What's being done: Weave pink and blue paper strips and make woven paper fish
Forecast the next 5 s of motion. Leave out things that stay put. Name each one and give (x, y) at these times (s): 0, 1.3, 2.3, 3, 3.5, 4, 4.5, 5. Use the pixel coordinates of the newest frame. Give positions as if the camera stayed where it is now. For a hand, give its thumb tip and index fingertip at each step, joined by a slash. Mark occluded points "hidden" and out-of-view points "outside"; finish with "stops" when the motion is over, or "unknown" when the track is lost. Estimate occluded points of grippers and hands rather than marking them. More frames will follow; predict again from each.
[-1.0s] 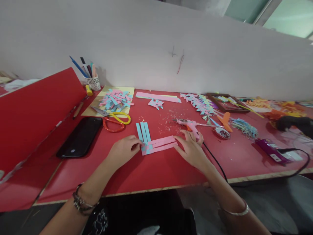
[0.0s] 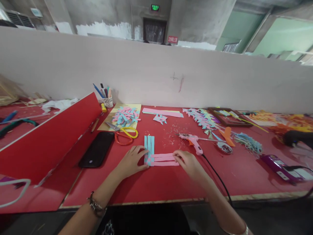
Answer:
pink hot glue gun: (193, 140) (193, 140) (193, 140) (193, 140) (193, 140) (193, 139) (168, 139) (163, 142)
left hand: (146, 165)/(149, 153) (142, 154)/(150, 155) (144, 154)/(148, 147) (147, 153)/(148, 145) (144, 146)/(146, 151) (139, 149)/(142, 150) (134, 149)/(140, 149) (135, 149)/(140, 151)
right hand: (175, 156)/(174, 161) (159, 144)/(158, 139) (155, 146)/(155, 144) (155, 143)/(157, 144) (159, 139)/(158, 142) (196, 145)/(197, 146) (167, 150)/(171, 142) (164, 151)/(166, 143)

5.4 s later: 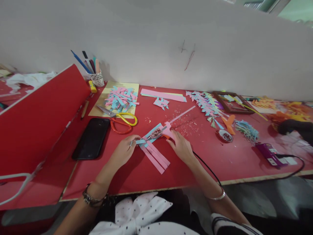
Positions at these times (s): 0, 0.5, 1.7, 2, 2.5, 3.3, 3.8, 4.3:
pink hot glue gun: (165, 131) (169, 129) (180, 125) (182, 124) (192, 123) (199, 127) stops
left hand: (135, 140)/(141, 141) (134, 140)/(141, 141) (135, 140)/(141, 140) (135, 140)/(140, 141) (135, 141)/(140, 141) (140, 144)/(144, 139) stops
right hand: (168, 139)/(168, 132) (172, 137)/(171, 130) (182, 132)/(181, 126) (184, 131)/(184, 126) (190, 130)/(193, 125) (174, 130)/(171, 126) (155, 141)/(146, 142) (156, 141)/(150, 137)

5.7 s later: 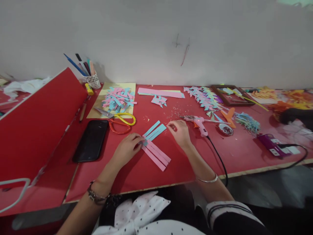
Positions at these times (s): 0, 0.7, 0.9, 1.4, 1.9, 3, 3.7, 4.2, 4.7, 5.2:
left hand: (139, 143)/(145, 141) (139, 143)/(145, 141) (139, 144)/(144, 142) (138, 144)/(144, 141) (139, 143)/(145, 141) (139, 143)/(145, 142) (143, 141)/(143, 139) (143, 142)/(144, 136) (144, 141)/(143, 131) (142, 138)/(141, 137)
right hand: (168, 124)/(167, 128) (162, 131)/(163, 134) (158, 135)/(160, 137) (160, 129)/(162, 133) (151, 142)/(152, 144) (160, 132)/(158, 133) (170, 126)/(167, 125) (186, 117)/(187, 116) (176, 121)/(178, 123) (132, 120)/(134, 122)

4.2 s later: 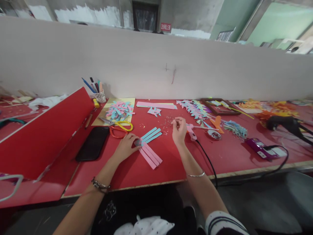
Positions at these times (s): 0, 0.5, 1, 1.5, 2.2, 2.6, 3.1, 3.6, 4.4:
pink and blue woven paper strips: (146, 144) (145, 144) (141, 144) (139, 136) (136, 128) (134, 124) (134, 123) (133, 124) (135, 127)
scissors with yellow and red handles: (117, 127) (117, 127) (117, 127) (114, 127) (164, 120) (163, 132) (161, 137) stops
left hand: (139, 146)/(140, 140) (139, 143)/(139, 135) (137, 140)/(136, 140) (136, 140)/(136, 138) unknown
right hand: (174, 121)/(175, 121) (165, 124)/(168, 127) (129, 125)/(131, 126) (109, 120)/(110, 116) (162, 122)/(165, 126) (159, 138)/(161, 136) (157, 143)/(160, 136) (157, 145)/(160, 137) (156, 146)/(159, 140)

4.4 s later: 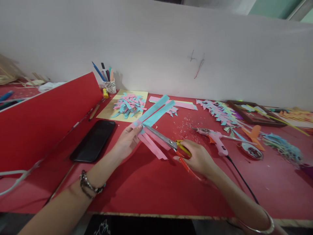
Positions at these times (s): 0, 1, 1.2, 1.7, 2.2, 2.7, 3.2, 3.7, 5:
pink and blue woven paper strips: (146, 127) (137, 123) (140, 121) (138, 120) (140, 121) (140, 121) (140, 121) (140, 122) (144, 122)
scissors with yellow and red handles: (176, 146) (184, 141) (181, 142) (177, 143) (178, 144) (176, 146) (177, 147) (177, 148) hidden
left hand: (145, 125)/(143, 125) (137, 124)/(133, 124) (139, 126)/(136, 124) (142, 124)/(138, 127) (142, 123)/(138, 126) (144, 125)/(140, 126) (144, 124)/(139, 128) (145, 124)/(140, 128) (144, 127)/(141, 123)
right hand: (172, 156)/(175, 148) (178, 146)/(190, 150) (177, 148)/(188, 151) (175, 152)/(177, 143) (174, 153)/(177, 144) (172, 157)/(175, 148) (173, 157)/(178, 153) (174, 155)/(180, 155) unknown

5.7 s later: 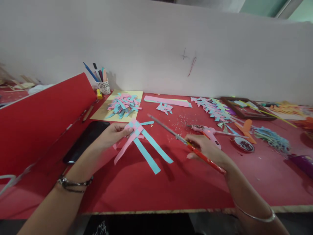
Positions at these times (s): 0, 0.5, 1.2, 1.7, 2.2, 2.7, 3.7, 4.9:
pink and blue woven paper strips: (136, 133) (131, 133) (132, 133) (131, 133) (130, 130) (131, 129) (135, 131) (135, 130)
scissors with yellow and red handles: (187, 144) (184, 150) (182, 152) (182, 151) (181, 146) (180, 149) (179, 152) (179, 151)
left hand: (136, 133)/(129, 136) (129, 130)/(123, 135) (129, 129)/(117, 134) (129, 130)/(118, 134) (128, 125)/(119, 131) (132, 126)/(124, 133) (134, 128)/(125, 135) (134, 129)/(127, 135)
right hand: (182, 155)/(191, 150) (183, 169)/(187, 158) (179, 163)/(189, 158) (180, 162)/(191, 158) (180, 162)/(187, 153) (182, 173)/(181, 154) (179, 166)/(189, 158) (179, 163)/(189, 159)

